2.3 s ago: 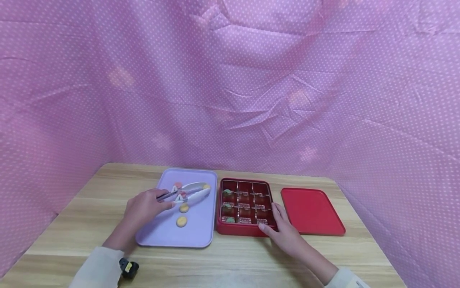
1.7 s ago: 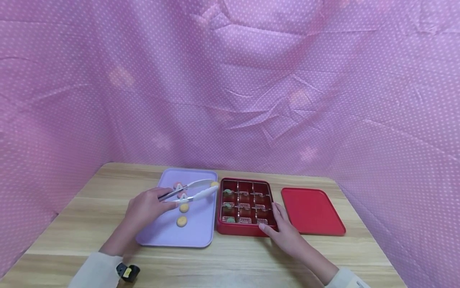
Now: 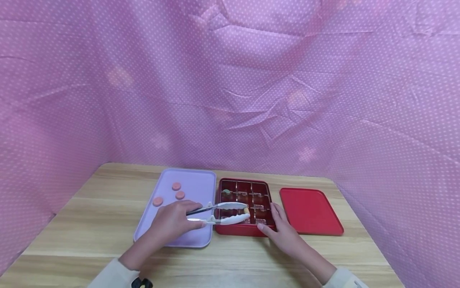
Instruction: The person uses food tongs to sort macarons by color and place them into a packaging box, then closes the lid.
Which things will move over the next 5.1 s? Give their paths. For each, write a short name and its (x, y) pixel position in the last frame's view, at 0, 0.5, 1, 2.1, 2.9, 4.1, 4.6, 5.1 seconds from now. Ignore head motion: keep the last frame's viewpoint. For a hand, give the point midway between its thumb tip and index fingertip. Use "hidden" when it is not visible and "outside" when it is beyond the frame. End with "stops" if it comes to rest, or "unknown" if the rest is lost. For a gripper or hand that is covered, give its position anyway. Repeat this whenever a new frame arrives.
white-tipped metal tongs: (218, 214) (218, 214) (215, 214) (172, 224) (148, 233) (148, 233) (153, 227) (163, 220)
yellow macaron: (247, 210) (244, 221) stops
yellow macaron: (181, 222) (181, 222) (181, 222) (181, 222) (181, 222) (181, 220) (186, 214) (195, 208)
left hand: (202, 215) (202, 215) (198, 215) (157, 227) (133, 235) (131, 238) (138, 230) (147, 224)

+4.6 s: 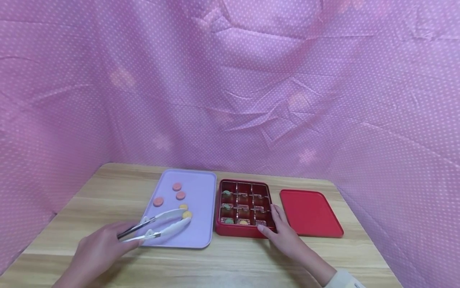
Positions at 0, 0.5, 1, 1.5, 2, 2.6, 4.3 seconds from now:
white-tipped metal tongs: (154, 227) (163, 220) (174, 214) (186, 206) (201, 201) (217, 200) (200, 202)
yellow macaron: (187, 214) (195, 209) (205, 204) (216, 198) (229, 195) (242, 197) (243, 208)
left hand: (139, 230) (148, 224) (159, 217) (171, 208) (187, 203) (200, 202) (186, 202)

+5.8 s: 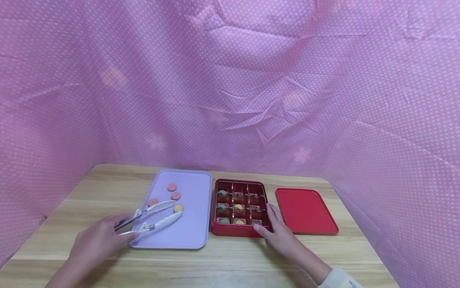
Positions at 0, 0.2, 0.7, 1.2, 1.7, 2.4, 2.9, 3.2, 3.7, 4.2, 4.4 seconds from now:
white-tipped metal tongs: (149, 220) (149, 220) (149, 221) (150, 221) (150, 222) (165, 211) (186, 203) (195, 200) (209, 194) (216, 192) (217, 191)
yellow macaron: (178, 209) (178, 209) (178, 209) (179, 209) (180, 208) (195, 199) (214, 194) (222, 193) (234, 187) (239, 186) (240, 186)
left hand: (134, 223) (134, 224) (135, 224) (136, 224) (136, 225) (152, 214) (170, 205) (181, 202) (194, 198) (201, 196) (203, 196)

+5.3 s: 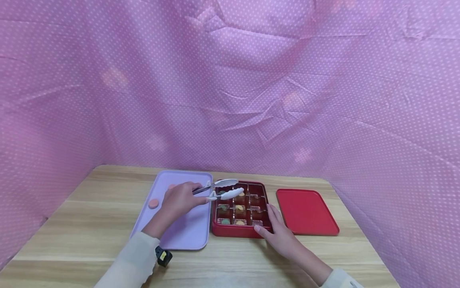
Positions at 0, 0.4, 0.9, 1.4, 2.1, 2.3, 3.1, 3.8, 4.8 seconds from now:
white-tipped metal tongs: (217, 191) (209, 191) (186, 196) (164, 203) (136, 211) (134, 212) (133, 215) (136, 218) (131, 224)
pink macaron: (153, 203) (153, 203) (153, 203) (153, 203) (153, 203) (153, 203) (154, 205) (157, 207) (160, 211)
left hand: (204, 195) (194, 194) (171, 198) (150, 206) (122, 214) (119, 215) (118, 218) (121, 220) (117, 226)

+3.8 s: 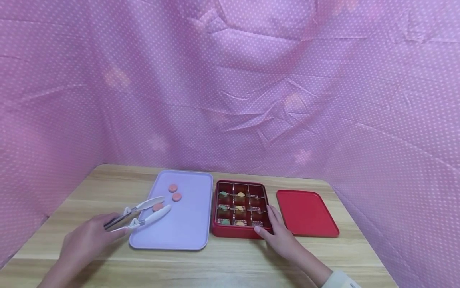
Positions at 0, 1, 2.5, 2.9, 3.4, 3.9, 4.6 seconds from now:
white-tipped metal tongs: (137, 217) (132, 223) (137, 220) (152, 213) (178, 209) (202, 208) (231, 213)
pink macaron: (157, 206) (160, 210) (168, 205) (184, 200) (207, 199) (230, 202) (256, 210)
left hand: (122, 219) (118, 225) (122, 223) (139, 216) (164, 211) (186, 211) (214, 213)

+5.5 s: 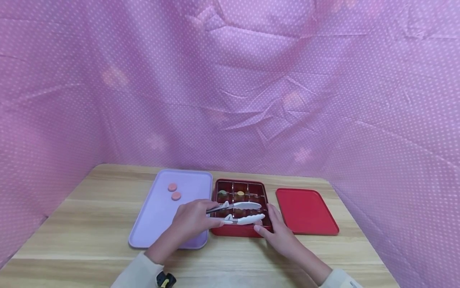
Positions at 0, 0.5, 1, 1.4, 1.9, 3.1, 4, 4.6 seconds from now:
white-tipped metal tongs: (234, 213) (226, 210) (204, 203) (185, 204) (162, 206) (153, 206) (153, 208) (148, 212)
pink macaron: (176, 195) (176, 195) (176, 195) (176, 195) (176, 195) (176, 195) (177, 195) (170, 203)
left hand: (219, 212) (211, 211) (189, 206) (170, 207) (148, 211) (140, 210) (140, 210) (135, 215)

